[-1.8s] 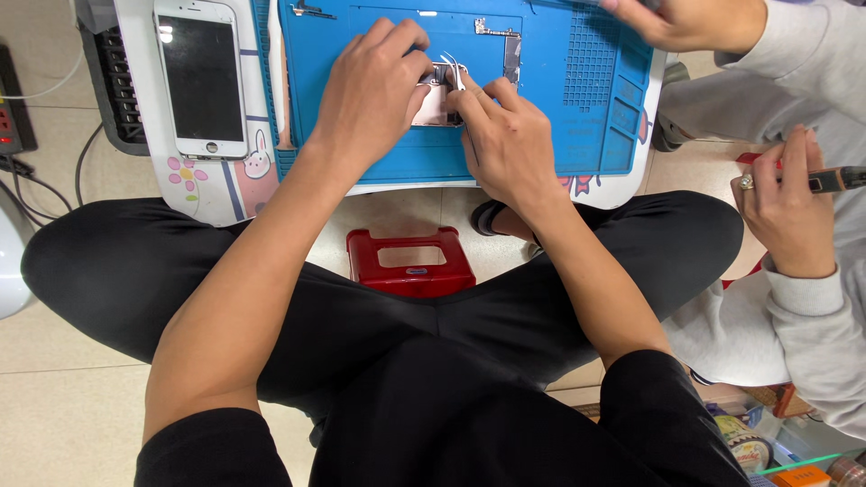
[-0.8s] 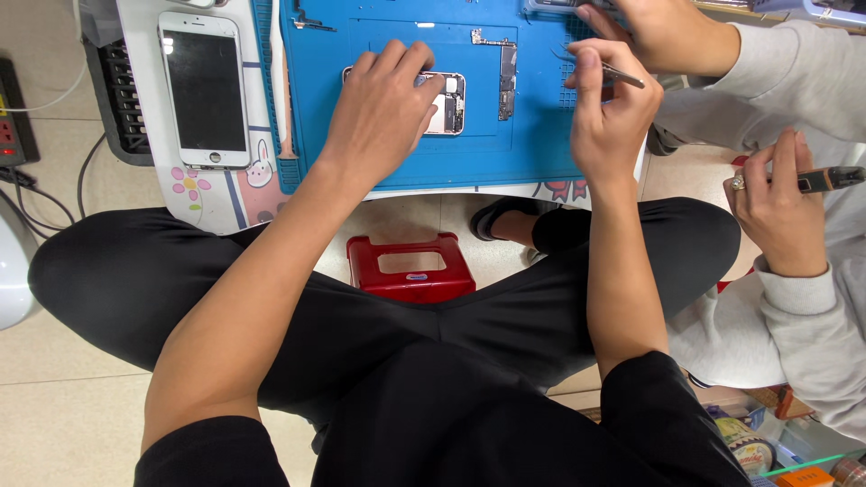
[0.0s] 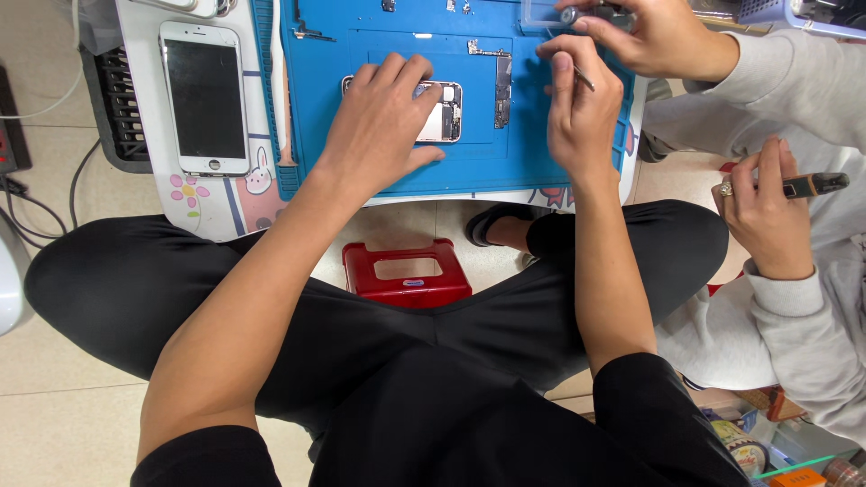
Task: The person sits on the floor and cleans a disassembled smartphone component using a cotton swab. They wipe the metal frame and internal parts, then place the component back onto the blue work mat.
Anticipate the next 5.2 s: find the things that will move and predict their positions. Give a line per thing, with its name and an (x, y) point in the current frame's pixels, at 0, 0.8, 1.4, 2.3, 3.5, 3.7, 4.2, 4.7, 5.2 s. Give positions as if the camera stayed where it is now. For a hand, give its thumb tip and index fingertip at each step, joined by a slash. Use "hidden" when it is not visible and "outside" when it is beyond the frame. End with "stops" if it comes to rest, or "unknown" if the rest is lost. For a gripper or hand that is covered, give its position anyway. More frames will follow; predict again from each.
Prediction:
metal curved tweezers: (575, 72) (580, 58) (617, 48) (631, 64) (609, 78) (607, 78) (609, 74) (586, 64) (572, 46)
left hand: (441, 153)/(433, 91) (434, 147)/(433, 92) (418, 141)/(430, 86) (419, 148)/(428, 96) stops
right hand: (564, 54)/(541, 53) (572, 44)/(547, 41) (592, 37)/(597, 31) (610, 54)/(603, 51) (584, 73)/(581, 76) (584, 73)/(582, 75) (585, 71)/(581, 74) (560, 54)/(556, 54) (551, 35)/(545, 39)

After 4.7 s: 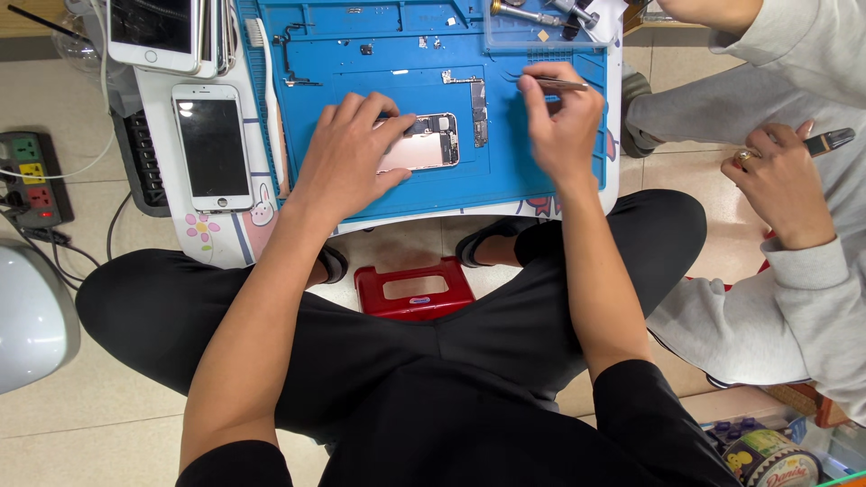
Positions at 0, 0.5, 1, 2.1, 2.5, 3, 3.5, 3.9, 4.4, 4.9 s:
metal curved tweezers: (549, 82) (533, 66) (535, 69) (517, 69) (504, 81) (383, 132) (382, 121) (416, 100) (406, 106) (521, 69)
rose-gold phone housing: (407, 145) (407, 145) (405, 143) (405, 136) (407, 135) (387, 134) (387, 134) (406, 148) stops
left hand: (405, 173)/(411, 116) (405, 172)/(411, 115) (404, 170)/(411, 117) (371, 158)/(371, 95) (357, 115)/(358, 100) (354, 103)/(353, 103) (363, 108)/(359, 97) (368, 123)/(371, 115) stops
right hand: (524, 76)/(522, 76) (514, 60)/(510, 64) (518, 61)/(514, 61) (516, 57)/(510, 60) (501, 68)/(494, 69) (401, 120)/(395, 122) (401, 111)/(392, 114) (429, 94)/(420, 97) (421, 101)/(416, 105) (529, 61)/(521, 65)

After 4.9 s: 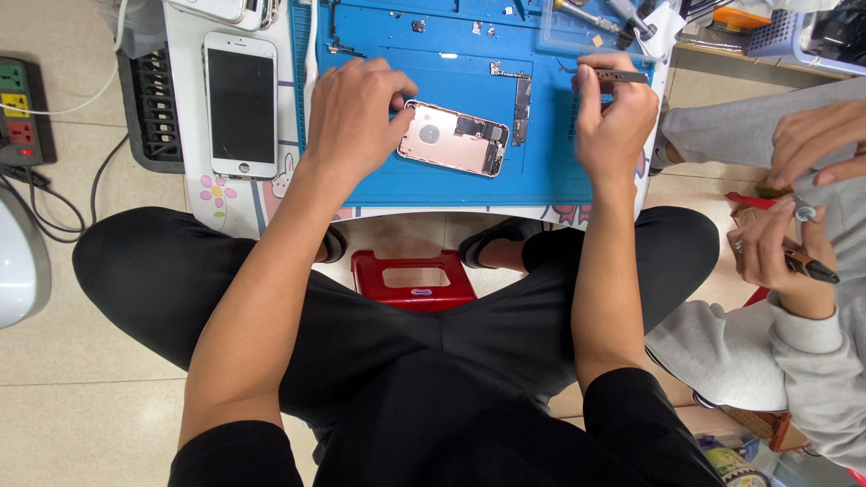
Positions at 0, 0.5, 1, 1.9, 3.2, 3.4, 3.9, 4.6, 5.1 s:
metal curved tweezers: (605, 74) (601, 73) (579, 144) stops
phone logic board: (522, 107) (522, 107) (522, 107) (525, 106) (332, 28) (325, 37) (389, 73) (499, 155) (501, 161)
white toothbrush: (311, 57) (311, 57) (311, 57) (311, 57) hidden hidden (451, 90) (584, 104) (586, 107)
left hand: (411, 107)/(413, 92) (421, 111)/(410, 94) (428, 163)/(430, 103) (427, 106)/(414, 55) (391, 78)/outside (384, 89)/outside (441, 157)/(409, 8) (485, 216)/(499, 123) (498, 229)/(513, 113)
right hand: (588, 66)/(578, 69) (581, 65)/(573, 69) (581, 152)/(564, 126) (520, 145)/(518, 58) (377, 95)/(348, 90) (371, 116)/(344, 103) (458, 135)/(472, 111) (515, 127)/(510, 138) (511, 129)/(509, 144)

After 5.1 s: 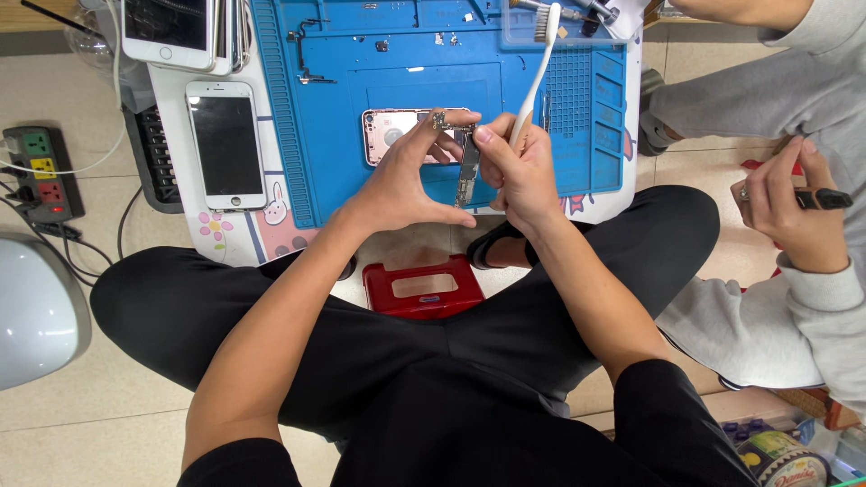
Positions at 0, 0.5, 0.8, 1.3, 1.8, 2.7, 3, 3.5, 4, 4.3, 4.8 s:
phone logic board: (468, 164) (436, 130) (417, 121) (406, 127) (405, 128) (404, 128) (406, 126) (398, 124) (403, 126) (407, 127) (412, 131)
white toothbrush: (529, 101) (517, 116) (487, 143) (483, 160) (471, 180) (478, 156) (475, 163) (471, 178) (474, 175) (481, 157) (482, 155)
left hand: (479, 229)/(475, 115) (462, 187)/(436, 75) (450, 183)/(419, 67) (439, 192)/(412, 77) (431, 200)/(406, 69) (427, 203)/(401, 69) (430, 203)/(407, 71) (421, 201)/(392, 66) (427, 199)/(400, 70) (437, 195)/(404, 71) (431, 209)/(412, 77)
right hand: (478, 130)/(480, 145) (521, 127)/(514, 127) (486, 144)/(476, 137) (479, 158)/(468, 154) (466, 171)/(457, 165) (471, 156)/(465, 152) (464, 164)/(460, 160) (458, 177)/(454, 173) (462, 175)/(460, 172) (472, 157)/(469, 154) (474, 154)/(470, 154)

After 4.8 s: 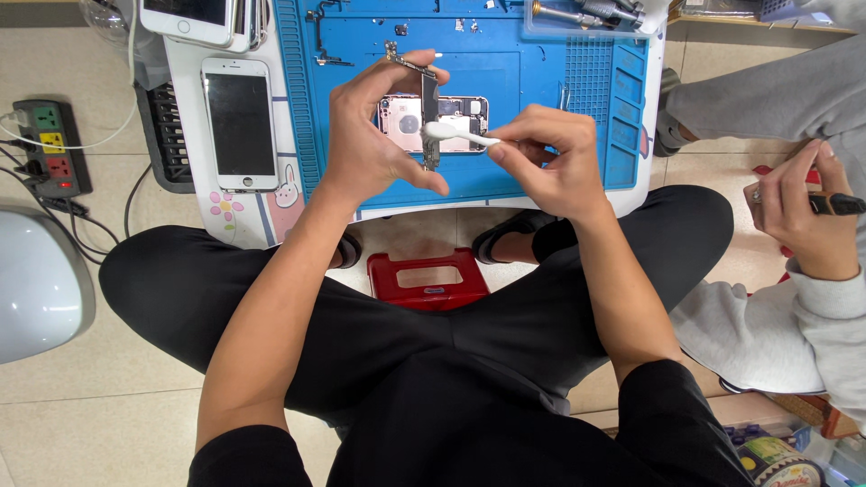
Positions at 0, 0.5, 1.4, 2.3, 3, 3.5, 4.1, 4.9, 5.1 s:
phone logic board: (430, 114) (425, 115) (435, 131) (451, 140) (455, 143) (462, 153) stops
white toothbrush: (498, 143) (497, 145) (505, 129) (509, 125) (528, 104) (507, 129) (514, 125) (523, 124) (530, 98)
left hand: (446, 195)/(432, 59) (437, 197)/(430, 67) (436, 210)/(443, 70) (456, 214)/(468, 90) (467, 221)/(477, 97) (474, 228)/(487, 113) (472, 225)/(485, 122) (470, 231)/(486, 122) (473, 232)/(485, 124)
right hand: (490, 142)/(486, 141) (486, 144)/(484, 144) (496, 126)/(494, 131) (495, 122)/(493, 124) (520, 98)/(517, 93) (492, 125)/(490, 120) (503, 118)/(499, 117) (505, 116)/(505, 110) (526, 95)/(519, 96)

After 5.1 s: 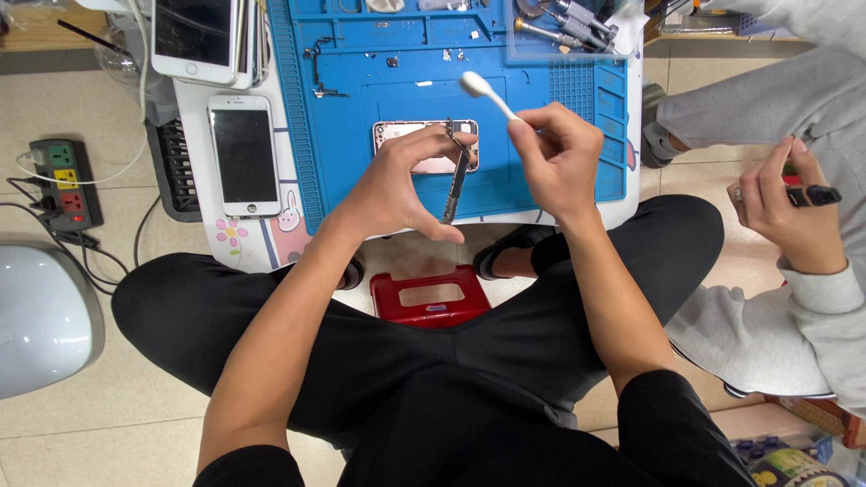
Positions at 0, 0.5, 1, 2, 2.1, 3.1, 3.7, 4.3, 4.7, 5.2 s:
phone logic board: (457, 179) (468, 165) (463, 174) (433, 140) (439, 142) (423, 128) (429, 130) (432, 142) (429, 145) (419, 143)
white toothbrush: (518, 122) (550, 136) (536, 139) (501, 141) (495, 145) (483, 140) (502, 130) (493, 155) (484, 171) (476, 191)
left hand: (469, 249)/(476, 148) (477, 224)/(478, 120) (484, 250)/(484, 123) (465, 208)/(440, 83) (466, 212)/(446, 85) (461, 188)/(424, 80) (465, 194)/(430, 81) (463, 202)/(438, 87) (450, 208)/(443, 97) (437, 207)/(432, 98)
right hand: (514, 119)/(508, 120) (504, 132)/(504, 126) (497, 144)/(495, 136) (502, 142)/(499, 142) (493, 144)/(490, 145) (482, 143)/(484, 147) (496, 137)/(493, 140) (487, 154)/(493, 167) (477, 174)/(478, 177) (464, 194)/(466, 192)

